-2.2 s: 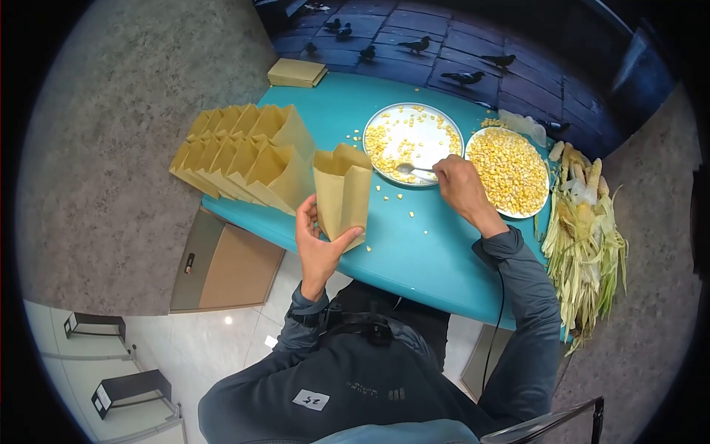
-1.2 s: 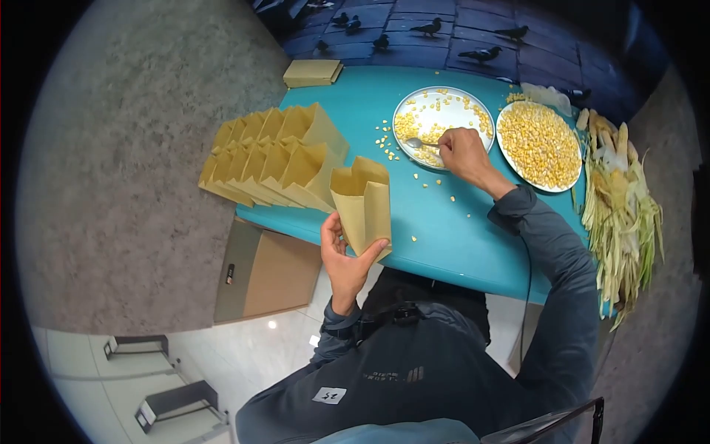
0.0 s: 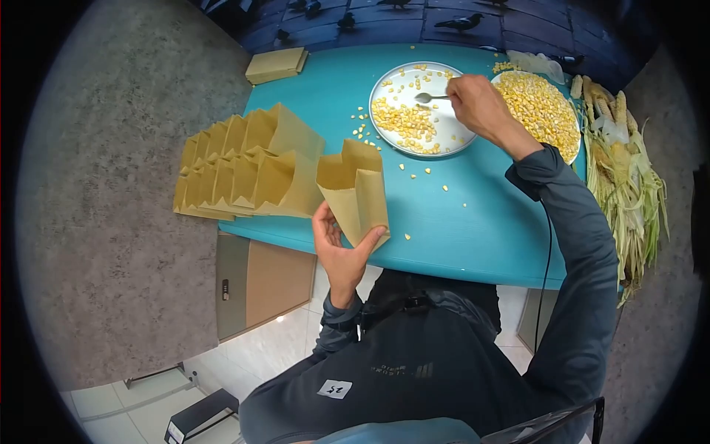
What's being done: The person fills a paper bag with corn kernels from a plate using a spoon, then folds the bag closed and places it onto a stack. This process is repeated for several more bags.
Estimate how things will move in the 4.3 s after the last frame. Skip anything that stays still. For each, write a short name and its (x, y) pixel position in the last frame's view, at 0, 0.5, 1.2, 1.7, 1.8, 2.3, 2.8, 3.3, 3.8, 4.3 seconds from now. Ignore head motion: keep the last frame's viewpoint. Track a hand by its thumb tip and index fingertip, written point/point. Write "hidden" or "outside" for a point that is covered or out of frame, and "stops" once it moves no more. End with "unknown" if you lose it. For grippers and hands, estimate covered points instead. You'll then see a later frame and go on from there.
open brown paper bag: (355, 194) (354, 176) (362, 169) (363, 183) (367, 184) (392, 160) (383, 163) (364, 188) (385, 169) (387, 150)
metal spoon: (435, 98) (433, 130) (422, 132) (415, 130) (415, 129) (445, 110) (456, 125) (418, 123) (438, 95) (450, 94)
left hand: (383, 227)/(336, 198) (383, 209)/(336, 178) (390, 207)/(346, 171) (383, 218)/(341, 182) (384, 220)/(343, 184) (397, 197)/(359, 159) (396, 198)/(355, 163) (382, 224)/(342, 190) (391, 204)/(350, 169) (400, 186)/(357, 151)
right hand: (456, 97)/(454, 95) (452, 139)/(448, 140) (438, 126)/(447, 124) (426, 130)/(427, 130) (431, 131)/(432, 130) (473, 124)/(476, 116) (474, 129)/(476, 122) (432, 120)/(435, 122) (461, 103)/(463, 100) (467, 109)/(468, 104)

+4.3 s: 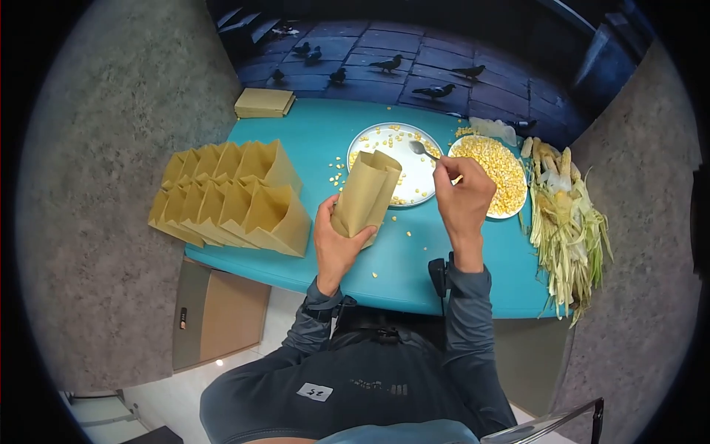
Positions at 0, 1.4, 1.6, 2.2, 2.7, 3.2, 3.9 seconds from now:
open brown paper bag: (365, 196) (363, 202) (357, 204) (339, 227) (345, 222) (363, 206) (345, 229)
metal spoon: (428, 154) (403, 160) (432, 159) (391, 167) (390, 168) (399, 164) (397, 172)
left hand: (373, 229)/(339, 195) (372, 233)/(337, 202) (368, 236)/(333, 205) (356, 258)/(319, 229) (360, 254)/(323, 224) (373, 238)/(337, 208) (360, 261)/(322, 233)
right hand: (440, 167)/(441, 163) (430, 175)/(428, 171) (443, 166)/(443, 165) (407, 172)/(406, 170) (407, 172)/(407, 170) (428, 172)/(426, 168) (413, 178)/(413, 175)

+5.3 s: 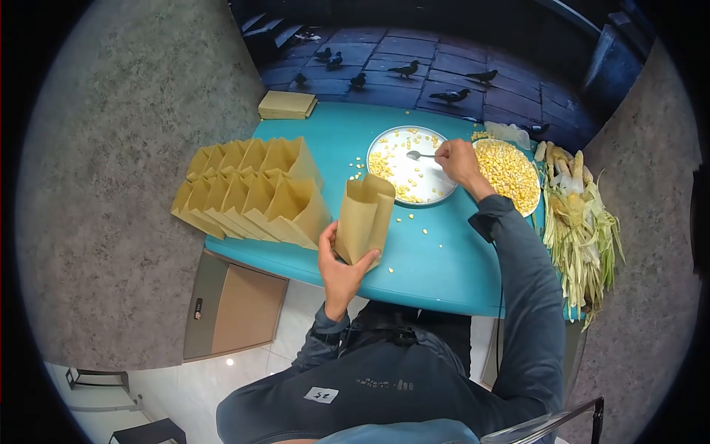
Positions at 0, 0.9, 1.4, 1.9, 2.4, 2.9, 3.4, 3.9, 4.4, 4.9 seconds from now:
open brown paper bag: (364, 221) (360, 225) (377, 202) (372, 210) (354, 230) (356, 229) (362, 226) (379, 201) (364, 217) (354, 233)
metal spoon: (425, 155) (406, 175) (419, 144) (428, 154) (389, 149) (396, 156) (406, 175) (418, 155) (404, 186) (401, 177)
left hand: (378, 251)/(341, 222) (373, 257)/(337, 229) (386, 234)/(349, 205) (384, 241)/(348, 212) (370, 260)/(334, 234) (372, 258)/(336, 233) (377, 255)/(340, 228) (387, 231)/(350, 202) (379, 247)/(342, 221) (372, 262)/(336, 237)
right hand: (439, 158)/(439, 155) (417, 175)/(418, 174) (441, 150)/(443, 147) (446, 156)/(445, 154) (406, 145)/(404, 143) (415, 153)/(413, 153) (420, 179)/(420, 178) (444, 162)/(442, 157) (421, 191)/(417, 190) (416, 182)/(413, 182)

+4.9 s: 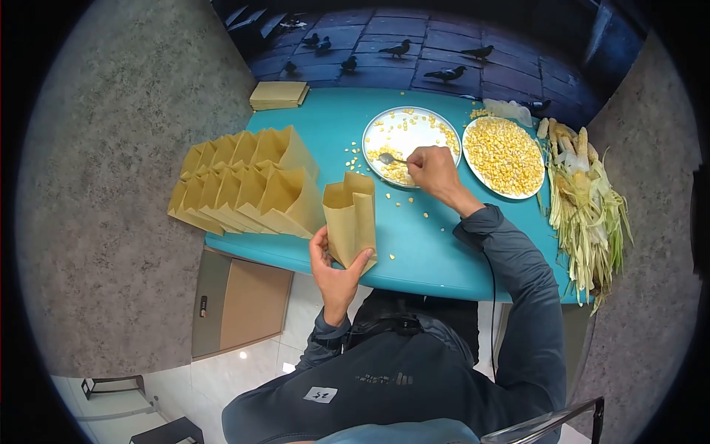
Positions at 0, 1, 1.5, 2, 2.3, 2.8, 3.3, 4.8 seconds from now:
open brown paper bag: (351, 221) (360, 206) (376, 187) (355, 217) (352, 217) (362, 204) (378, 186) (341, 220)
metal spoon: (397, 160) (410, 150) (419, 128) (394, 141) (406, 158) (410, 143) (418, 128) (423, 139)
left hand: (371, 250)/(332, 226) (374, 237)/(335, 211) (388, 217)/(351, 190) (372, 247)/(334, 223) (370, 247)/(332, 223) (375, 236)/(337, 209) (390, 217)/(351, 189) (362, 248)/(324, 227)
right hand: (413, 164)/(410, 164) (429, 157)/(430, 155) (448, 145)/(446, 141) (416, 143)/(413, 141) (427, 158)/(424, 154) (430, 147)/(430, 146) (446, 144)/(444, 142) (435, 140)/(434, 136)

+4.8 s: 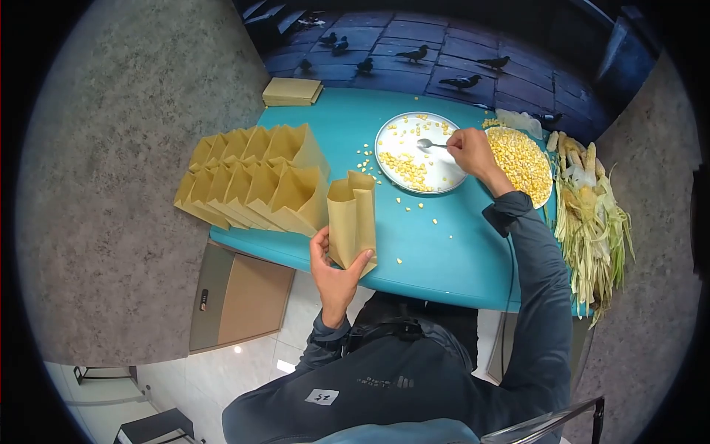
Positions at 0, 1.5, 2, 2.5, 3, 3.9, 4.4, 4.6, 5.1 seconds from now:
open brown paper bag: (352, 222) (392, 193) (364, 215) (376, 204) (383, 199) (370, 215) (388, 195) (399, 188) (381, 193)
metal spoon: (436, 145) (450, 139) (424, 181) (434, 142) (447, 150) (420, 175) (440, 133) (436, 145) (462, 171)
left hand: (372, 251)/(334, 228) (401, 223)/(366, 194) (382, 244)/(345, 219) (387, 236)/(350, 206) (395, 228)/(359, 200) (385, 244)/(349, 218) (397, 226)/(362, 197) (406, 218)/(373, 189) (399, 225)/(365, 194)
right hand: (448, 147)/(447, 143) (474, 153)/(472, 148) (439, 187)/(438, 189) (452, 150)/(452, 149) (465, 154)/(462, 153) (439, 177)/(437, 175) (464, 142)/(465, 142) (465, 157)/(462, 154) (468, 182)/(470, 178)

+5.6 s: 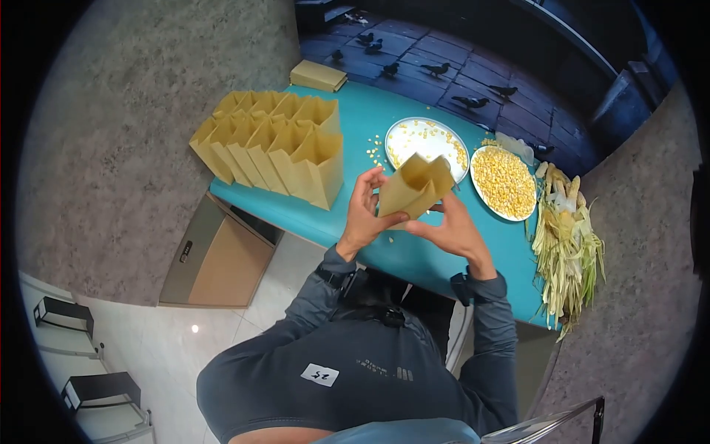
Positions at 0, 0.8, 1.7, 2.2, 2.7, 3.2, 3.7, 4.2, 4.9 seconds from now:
open brown paper bag: (413, 190) (372, 126) (348, 129) stops
left hand: (407, 217)/(382, 169) (377, 218)/(349, 186) (334, 211)/(313, 192) (392, 266)/(382, 248) (373, 294)/(362, 281) (369, 284)/(359, 269) (332, 227)/(315, 213) (327, 206)/(294, 187) (324, 216)/(286, 195)
right hand: (408, 221)/(420, 177) (383, 118)/(384, 126) (383, 154)/(389, 133) (439, 230)/(437, 216) (431, 254)/(427, 244) (427, 255)/(422, 247) (413, 230)/(410, 225) (377, 238)/(376, 233) (275, 197)/(271, 183)

